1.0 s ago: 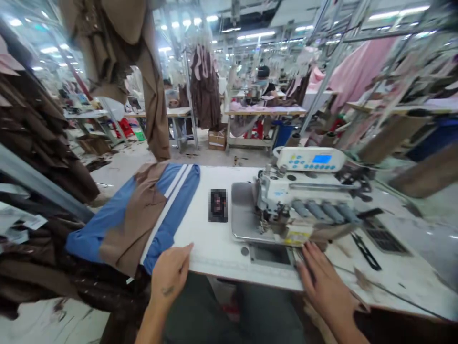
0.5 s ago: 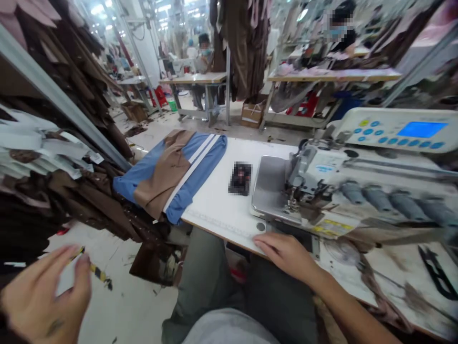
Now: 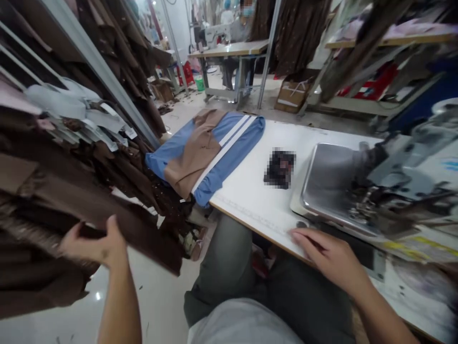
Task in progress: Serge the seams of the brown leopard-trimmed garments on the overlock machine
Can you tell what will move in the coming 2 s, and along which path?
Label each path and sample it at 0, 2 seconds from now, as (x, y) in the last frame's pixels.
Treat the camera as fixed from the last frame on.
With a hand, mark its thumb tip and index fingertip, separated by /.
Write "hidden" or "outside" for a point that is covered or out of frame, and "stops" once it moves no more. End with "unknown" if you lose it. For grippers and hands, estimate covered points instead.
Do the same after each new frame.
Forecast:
brown leopard-trimmed garment: (97, 208) (153, 187)
right hand: (297, 237)/(291, 234) (222, 219)/(213, 227)

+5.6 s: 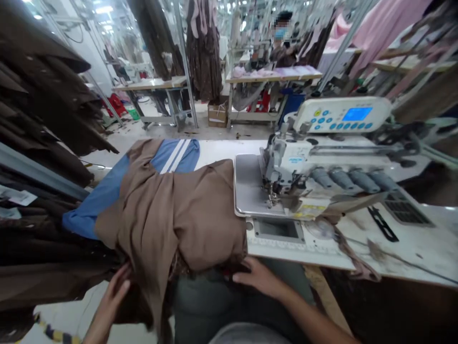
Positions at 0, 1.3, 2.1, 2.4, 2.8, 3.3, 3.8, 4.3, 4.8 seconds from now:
brown leopard-trimmed garment: (182, 220) (222, 206) (229, 210) (241, 212) (231, 217) (217, 222) (212, 217) (227, 222) (232, 214)
right hand: (232, 280)/(227, 260) (266, 264)/(253, 248) (280, 252)/(269, 242) (299, 275)/(293, 265) (283, 262)/(275, 265) (249, 266)/(244, 280) (241, 257)/(235, 249) (258, 280)/(245, 275) (271, 255)/(275, 272)

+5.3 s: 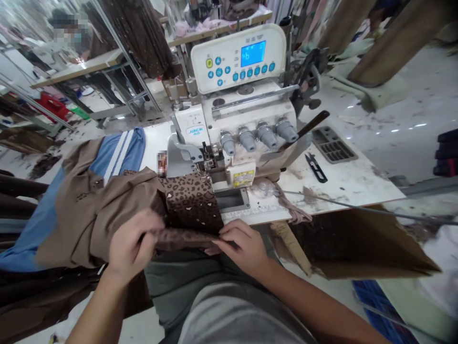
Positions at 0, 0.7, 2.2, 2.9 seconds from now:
brown leopard-trimmed garment: (150, 210) (145, 227) (143, 225) (148, 218)
left hand: (165, 226)/(166, 227) (172, 293)/(180, 292) (152, 298)/(165, 292) (183, 187)/(179, 186)
right hand: (216, 237)/(220, 241) (198, 280)/(197, 285) (211, 262)/(215, 269) (210, 236)/(215, 248)

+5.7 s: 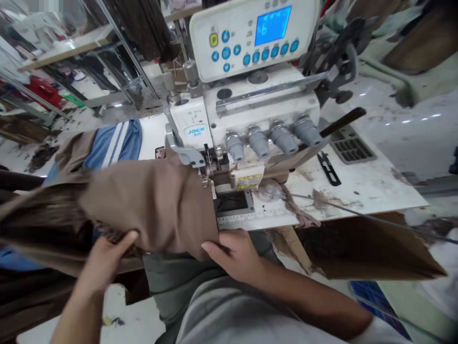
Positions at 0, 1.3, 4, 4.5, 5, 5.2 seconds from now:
brown leopard-trimmed garment: (132, 210) (143, 196) (227, 272) (185, 332) (186, 251) (187, 246)

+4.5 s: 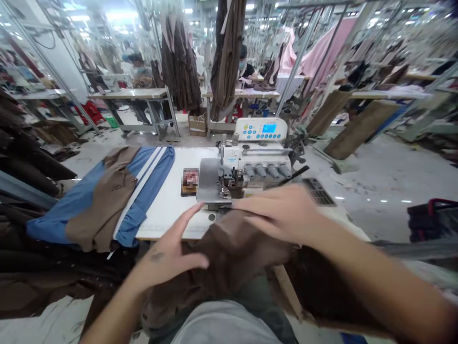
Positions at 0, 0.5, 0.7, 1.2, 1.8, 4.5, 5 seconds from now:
brown leopard-trimmed garment: (218, 258) (209, 233) (212, 228) (213, 232) (212, 223) (187, 220) (193, 191)
left hand: (202, 251)/(199, 210) (211, 203)/(216, 188) (209, 191)/(210, 191) (219, 192)/(217, 192) (209, 181)/(209, 179) unknown
right hand: (230, 204)/(231, 204) (228, 207)/(226, 217) (235, 214)/(233, 215) (223, 221)/(223, 228) (222, 224)/(231, 239) (225, 234)/(229, 249) (230, 201)/(232, 215)

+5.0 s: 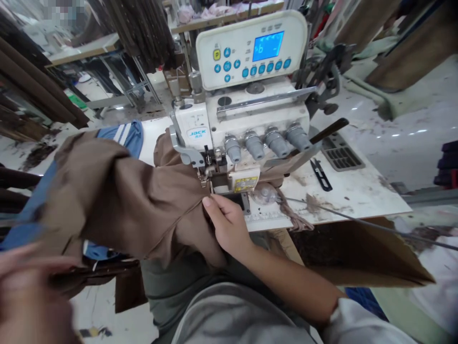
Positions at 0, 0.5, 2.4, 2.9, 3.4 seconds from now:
brown leopard-trimmed garment: (140, 201) (128, 189) (157, 213) (154, 199) (160, 191)
right hand: (205, 201)/(213, 219) (201, 241)/(217, 259) (202, 236)/(221, 251) (203, 233)/(219, 251) (203, 244)/(215, 257)

